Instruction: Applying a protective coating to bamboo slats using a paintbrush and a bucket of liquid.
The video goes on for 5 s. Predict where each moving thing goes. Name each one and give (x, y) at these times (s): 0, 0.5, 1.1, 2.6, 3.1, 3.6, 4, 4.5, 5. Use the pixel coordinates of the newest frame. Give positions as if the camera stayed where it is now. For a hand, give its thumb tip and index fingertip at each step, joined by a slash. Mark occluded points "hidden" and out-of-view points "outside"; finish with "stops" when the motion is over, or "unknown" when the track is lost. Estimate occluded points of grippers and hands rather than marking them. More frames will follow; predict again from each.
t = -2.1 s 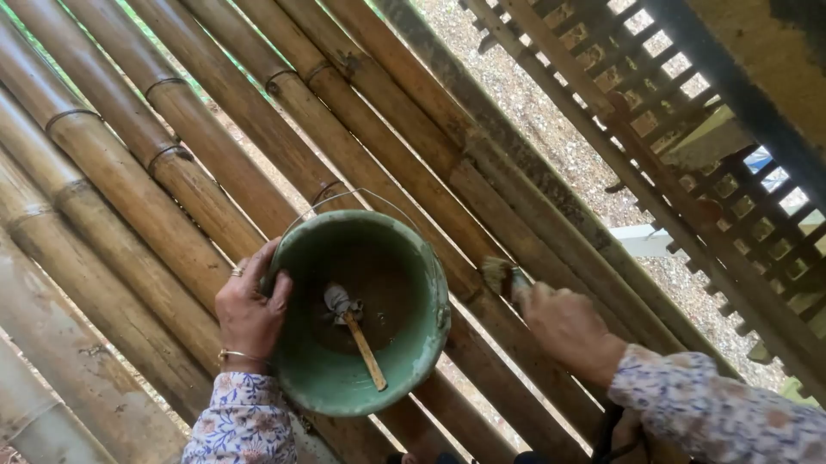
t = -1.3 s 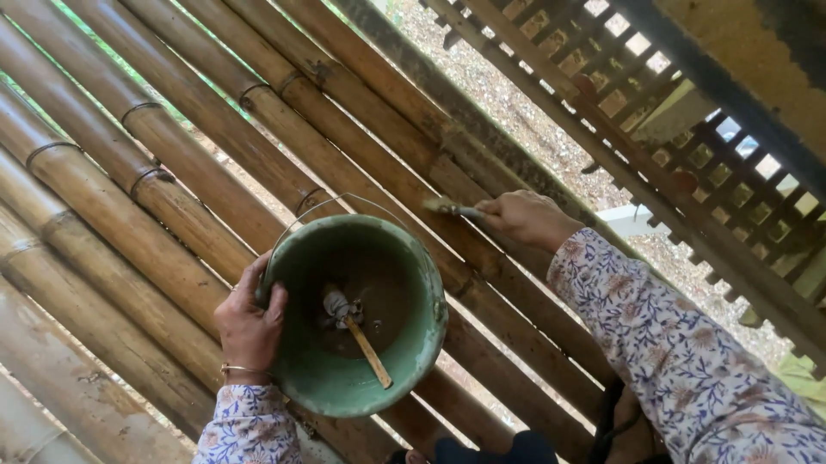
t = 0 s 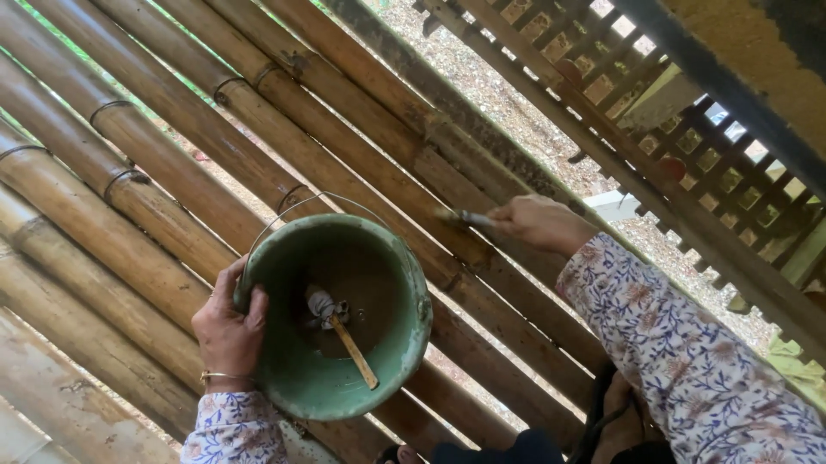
green plastic bucket: (336, 317) (337, 317) (339, 318) (355, 315) (387, 321) stops
paintbrush: (467, 218) (414, 189) (394, 171) (484, 232) (520, 265) (488, 261) (514, 287) (504, 266) (509, 264)
left hand: (258, 289)/(248, 260) (259, 289)/(251, 261) (260, 290)/(251, 263) (283, 289)/(273, 257) (317, 288)/(307, 258) stops
right hand: (496, 233)/(503, 239) (444, 203)/(445, 205) (413, 175)/(417, 190) (512, 257)/(512, 261) (558, 293)/(554, 294) (517, 285)/(511, 277) (540, 330)/(542, 321) (539, 287)/(521, 274) (539, 288)/(528, 287)

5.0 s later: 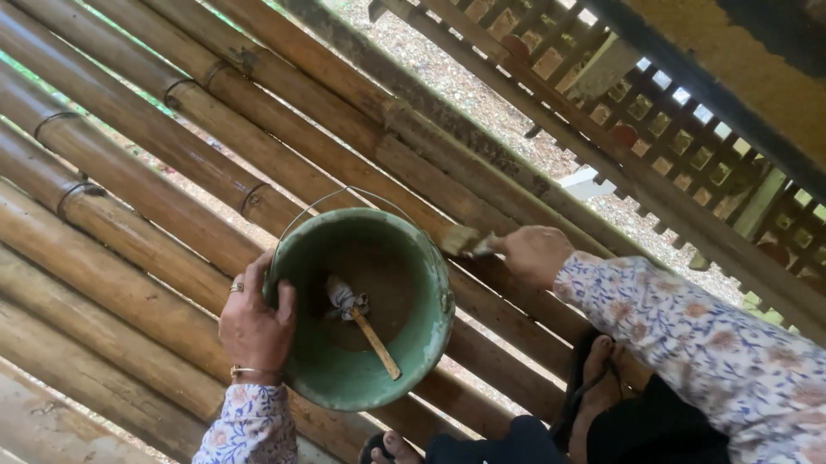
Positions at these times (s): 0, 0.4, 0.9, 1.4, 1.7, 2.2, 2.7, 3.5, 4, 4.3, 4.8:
paintbrush: (475, 244) (489, 247) (427, 258) (383, 299) (422, 318) (410, 153) (391, 142) (394, 140) (346, 124) (330, 103) (323, 101)
right hand: (505, 264)/(496, 265) (519, 271)/(513, 265) (493, 277)/(461, 267) (419, 313)/(413, 306) (482, 323)/(447, 316) (467, 151)/(460, 152) (396, 133)/(432, 157) (424, 152)/(438, 167) (356, 124)/(377, 143) (346, 102)/(356, 115) (340, 119)/(340, 116)

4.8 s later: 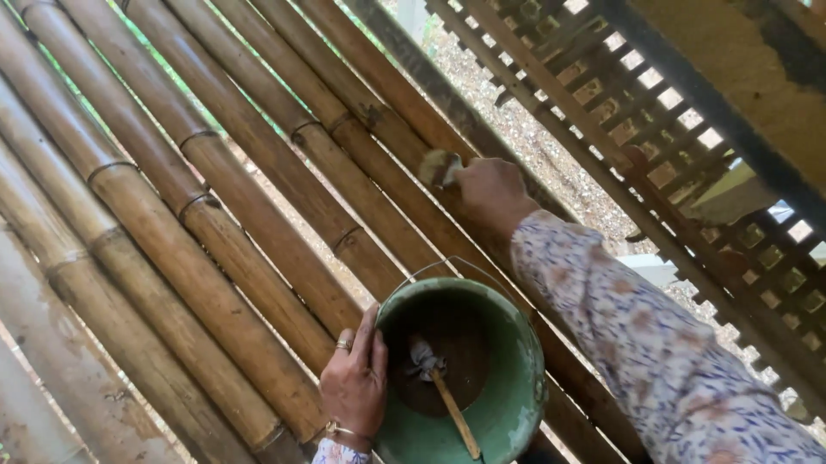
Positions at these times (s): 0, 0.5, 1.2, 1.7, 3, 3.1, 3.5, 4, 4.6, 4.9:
green plastic bucket: (456, 375) (454, 377) (444, 338) (444, 338) (443, 362) (447, 370) (448, 368) (446, 364) (464, 346) (465, 342)
paintbrush: (445, 171) (498, 215) (459, 178) (477, 188) (570, 269) (541, 239) (508, 214) (490, 205) (534, 234) (537, 251)
left hand: (378, 336)/(373, 304) (379, 332)/(373, 300) (368, 298)/(370, 258) (365, 301)/(367, 259) (372, 324)/(375, 286) (377, 331)/(379, 293) (376, 337)/(373, 299) (376, 339)/(369, 301) (393, 325)/(386, 285) (393, 323)/(387, 285)
right hand: (458, 191)/(456, 187) (522, 221)/(528, 242) (487, 177)/(489, 185) (488, 181)/(500, 200) (607, 294)/(613, 289) (574, 267)/(585, 267) (526, 232)/(531, 227) (512, 221)/(516, 227) (560, 236)/(570, 241) (547, 238)/(552, 240)

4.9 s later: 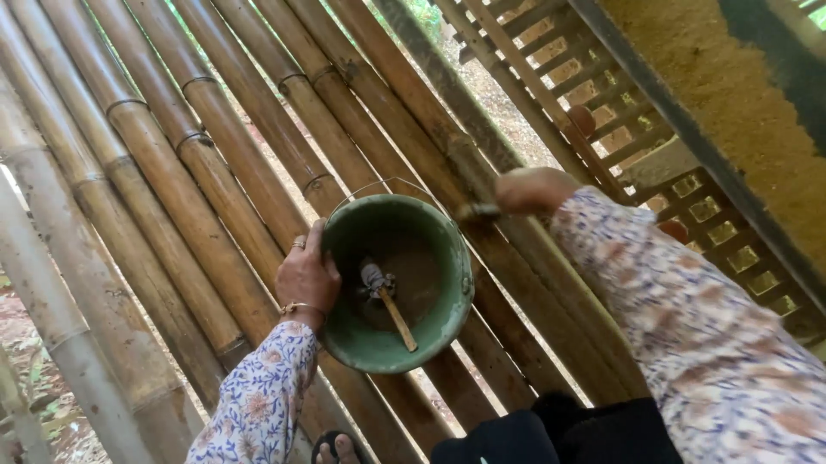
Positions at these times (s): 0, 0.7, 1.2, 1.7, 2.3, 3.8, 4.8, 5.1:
green plastic bucket: (394, 284) (364, 310) (361, 314) (361, 312) (370, 303) (370, 304) (376, 299) (376, 298)
paintbrush: (481, 211) (452, 157) (452, 175) (466, 189) (476, 192) (410, 281) (434, 176) (435, 181)
left hand: (328, 256)/(325, 223) (296, 288)/(289, 252) (295, 290)/(285, 256) (295, 289)/(284, 255) (302, 287)/(288, 254) stops
right hand: (489, 198)/(500, 203) (479, 184)/(483, 191) (471, 189)/(482, 196) (497, 203)/(499, 203) (503, 183)/(510, 187) (464, 293)/(467, 308) (454, 198)/(460, 193) (456, 200)/(467, 204)

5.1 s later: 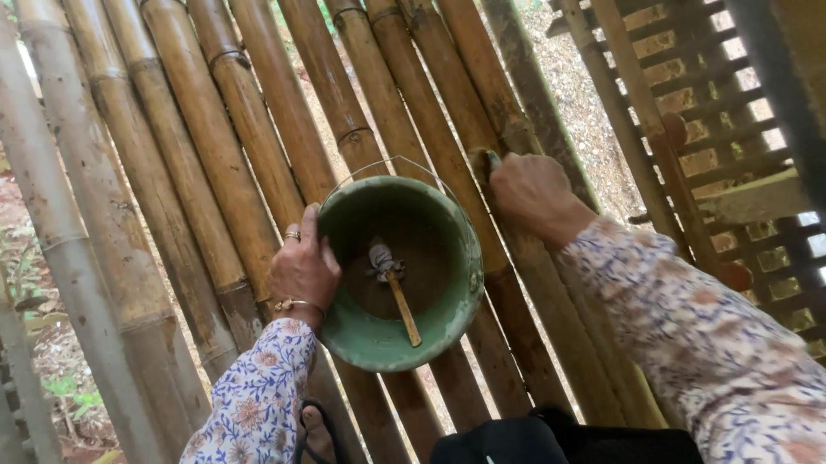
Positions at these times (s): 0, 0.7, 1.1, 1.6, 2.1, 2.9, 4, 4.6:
paintbrush: (489, 161) (505, 240) (518, 218) (524, 239) (510, 203) (525, 249) (523, 200) (552, 194)
left hand: (326, 243)/(315, 207) (327, 241)/(315, 203) (325, 240)/(315, 202) (327, 243)/(315, 203) (327, 241)/(317, 203) (327, 244)/(314, 206) (320, 239)/(327, 197) (321, 236)/(332, 211)
right hand: (507, 188)/(517, 194) (521, 259)/(529, 265) (542, 231)/(553, 243) (541, 228)/(553, 242) (532, 227)/(539, 238) (546, 266)/(557, 276) (560, 228)/(564, 234) (573, 196)/(575, 214)

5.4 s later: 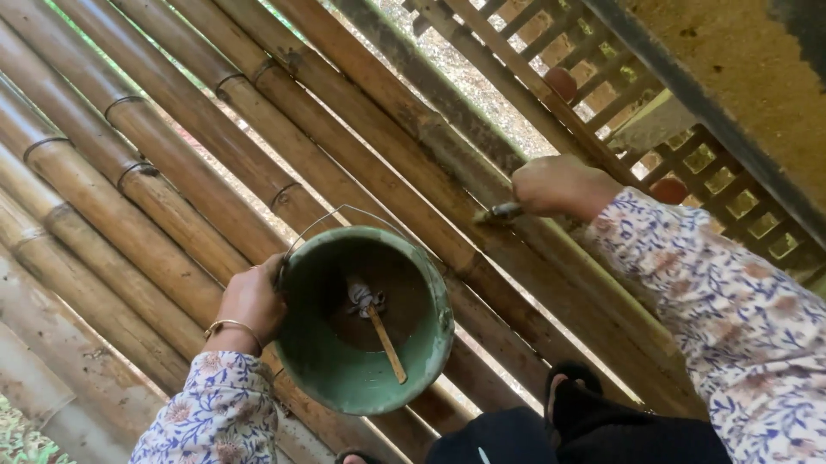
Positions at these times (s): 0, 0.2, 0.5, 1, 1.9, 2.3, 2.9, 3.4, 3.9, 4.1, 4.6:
paintbrush: (499, 213) (451, 171) (457, 168) (482, 209) (490, 201) (487, 207) (391, 131) (494, 226) (513, 242) (477, 207) (509, 238)
right hand: (527, 199)/(535, 214) (488, 187)/(489, 191) (502, 187)/(504, 189) (512, 212)/(520, 218) (542, 228)/(543, 225) (525, 229)/(527, 225) (425, 152)/(425, 158) (519, 216)/(523, 213) (561, 240)/(559, 237) (518, 225)/(525, 226) (552, 249)/(558, 244)

